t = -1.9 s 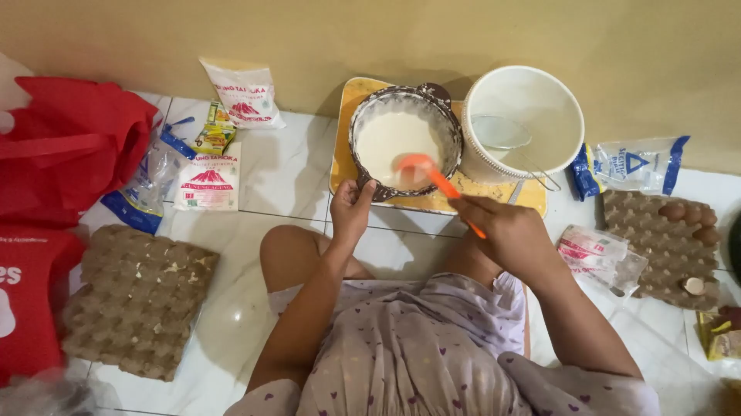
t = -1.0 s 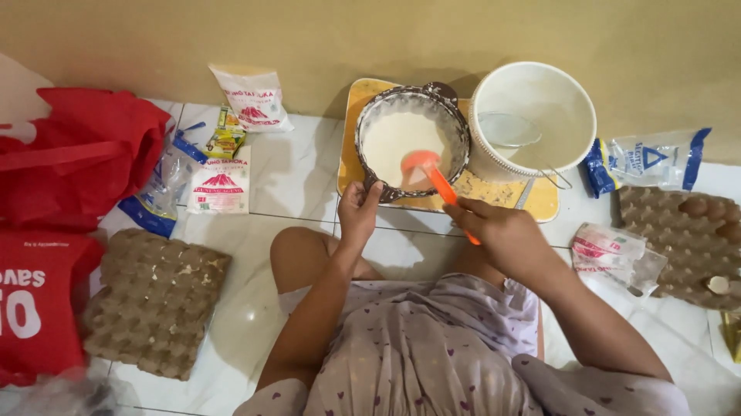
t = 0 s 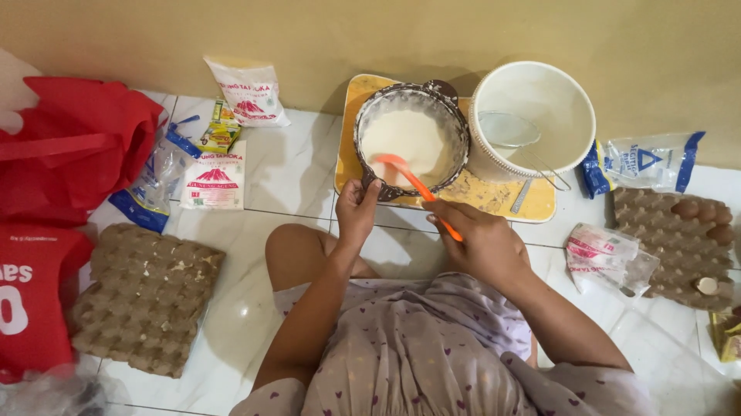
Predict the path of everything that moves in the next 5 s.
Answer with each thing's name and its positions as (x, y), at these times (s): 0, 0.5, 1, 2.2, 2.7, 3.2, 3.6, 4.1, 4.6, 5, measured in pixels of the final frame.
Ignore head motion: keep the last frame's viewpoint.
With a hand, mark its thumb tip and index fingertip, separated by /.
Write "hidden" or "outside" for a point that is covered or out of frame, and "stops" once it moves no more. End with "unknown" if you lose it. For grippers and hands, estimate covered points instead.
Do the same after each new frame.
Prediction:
orange plastic ladle: (417, 185) (426, 146) (430, 197) (438, 152) (439, 193) (416, 153) (451, 182) (416, 175) (426, 161) (429, 149)
right hand: (432, 220)/(427, 208) (428, 183)/(421, 170) (469, 236)/(442, 224) (450, 192)/(442, 179) (471, 234)/(457, 219) (425, 195)/(419, 183) (483, 225)/(466, 212) (440, 216)/(430, 206) (444, 203)/(431, 189) (451, 191)/(433, 176)

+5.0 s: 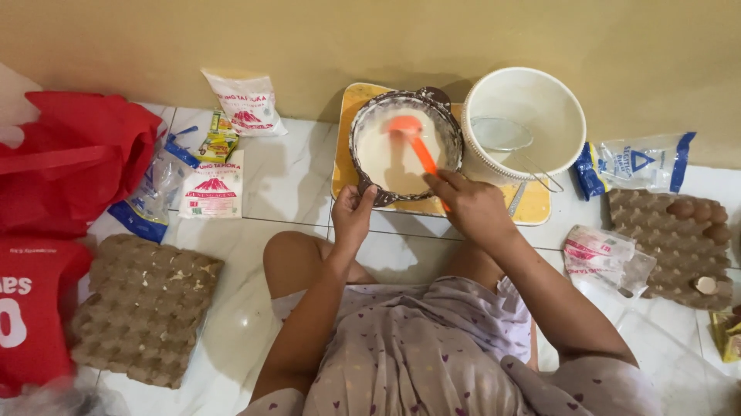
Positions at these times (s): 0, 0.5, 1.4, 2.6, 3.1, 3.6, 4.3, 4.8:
orange plastic ladle: (423, 154) (449, 187) (460, 141) (422, 194) (418, 180) (445, 169) (448, 158) (485, 111)
right hand: (445, 194)/(427, 180) (473, 186)/(469, 173) (499, 234)/(488, 221) (449, 230)/(438, 222) (442, 216)/(427, 204) (454, 203)/(452, 191) (496, 171)/(498, 173) (537, 198)/(531, 207)

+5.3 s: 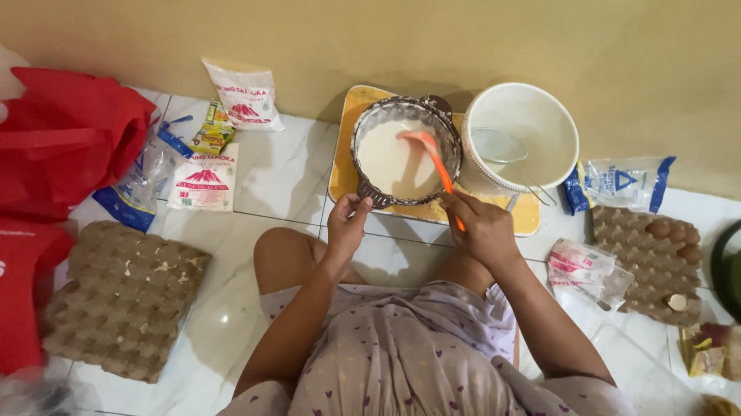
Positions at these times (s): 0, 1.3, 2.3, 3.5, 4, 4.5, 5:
orange plastic ladle: (440, 168) (443, 150) (442, 207) (406, 188) (403, 163) (438, 203) (409, 163)
right hand: (451, 202)/(444, 198) (477, 215)/(478, 222) (475, 244)/(457, 232) (418, 222)/(410, 211) (412, 206)/(401, 195) (475, 246)/(452, 228) (433, 205)/(418, 192)

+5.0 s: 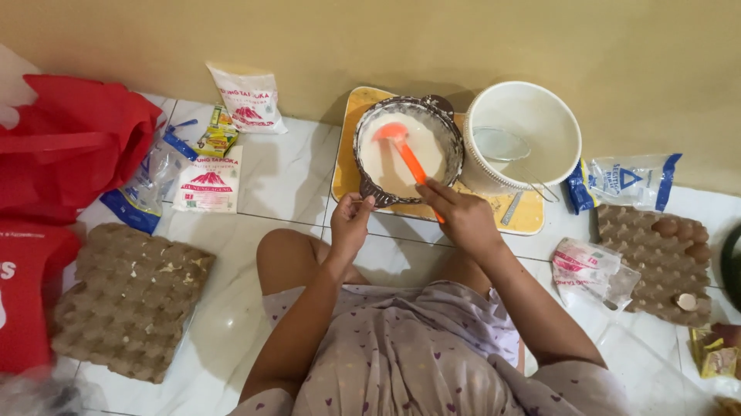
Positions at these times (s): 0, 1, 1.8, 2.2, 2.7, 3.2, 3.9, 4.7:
orange plastic ladle: (411, 162) (423, 152) (446, 191) (413, 161) (435, 201) (425, 157) (451, 189) (445, 188)
right hand: (435, 204)/(420, 191) (428, 188)/(418, 178) (474, 231)/(455, 213) (434, 201)/(420, 188) (450, 234)/(440, 223) (431, 194)/(421, 186) (481, 221)/(469, 211) (452, 225)/(447, 216)

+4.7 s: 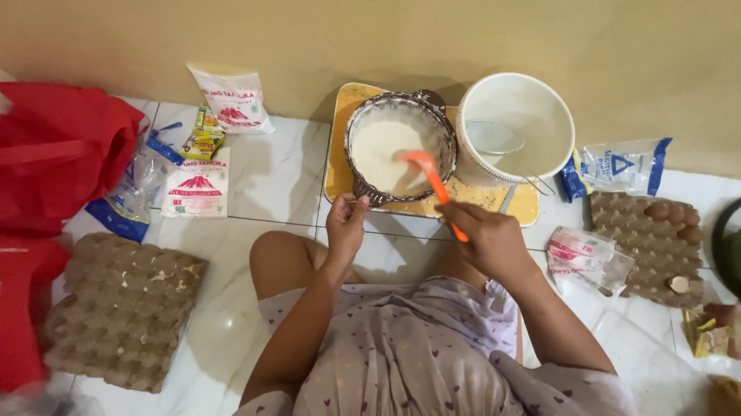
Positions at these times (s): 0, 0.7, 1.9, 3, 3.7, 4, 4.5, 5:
orange plastic ladle: (437, 185) (419, 151) (404, 164) (434, 170) (427, 165) (431, 170) (422, 178) (422, 178)
left hand: (363, 199)/(362, 199) (365, 197)/(362, 197) (365, 198)/(364, 198) (365, 198)/(364, 197) (372, 198)/(369, 200) (361, 183)/(362, 188) (356, 183)/(355, 192) (349, 184)/(348, 193)
right hand: (445, 222)/(440, 214) (425, 189)/(413, 180) (418, 213)/(419, 195) (453, 211)/(451, 198) (443, 203)/(442, 191) (452, 210)/(451, 197) (504, 245)/(482, 237) (537, 200)/(528, 210)

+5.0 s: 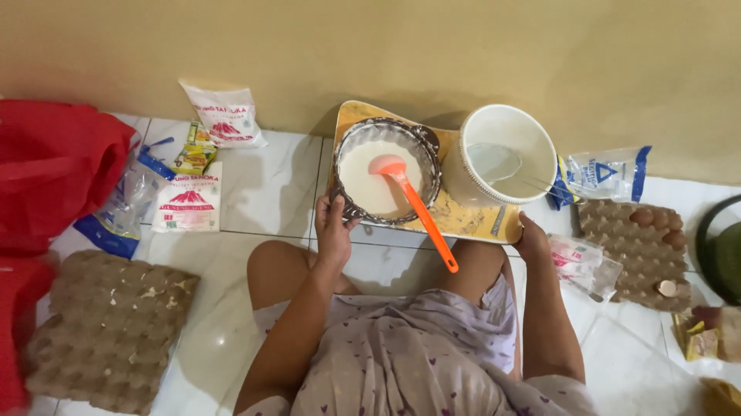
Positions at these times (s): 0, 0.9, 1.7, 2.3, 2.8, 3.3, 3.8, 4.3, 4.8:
orange plastic ladle: (416, 205) (416, 205) (416, 205) (416, 205) (416, 205) (416, 205) (416, 205) (389, 184) (393, 204)
brown batter bowl: (387, 171) (376, 157) (363, 163) (362, 163) (366, 168) (362, 172) (363, 146) (373, 154) (371, 164)
yellow folding tray table: (426, 178) (428, 168) (418, 169) (422, 167) (421, 169) (416, 171) (416, 162) stops
left hand: (338, 196)/(337, 205) (323, 182)/(322, 184) (429, 238)/(420, 222) (439, 211)/(436, 199) (411, 209)/(410, 200) (439, 217)/(437, 211) (363, 236)/(366, 237) (322, 199)/(323, 198) (320, 205)/(319, 200)
right hand: (524, 209)/(516, 219) (532, 206)/(512, 197) (528, 199)/(513, 194) (532, 195)/(517, 191) (531, 201)/(515, 197) (526, 199)/(512, 195) (569, 217)/(577, 214) (404, 229)/(399, 210) (409, 244)/(402, 231)

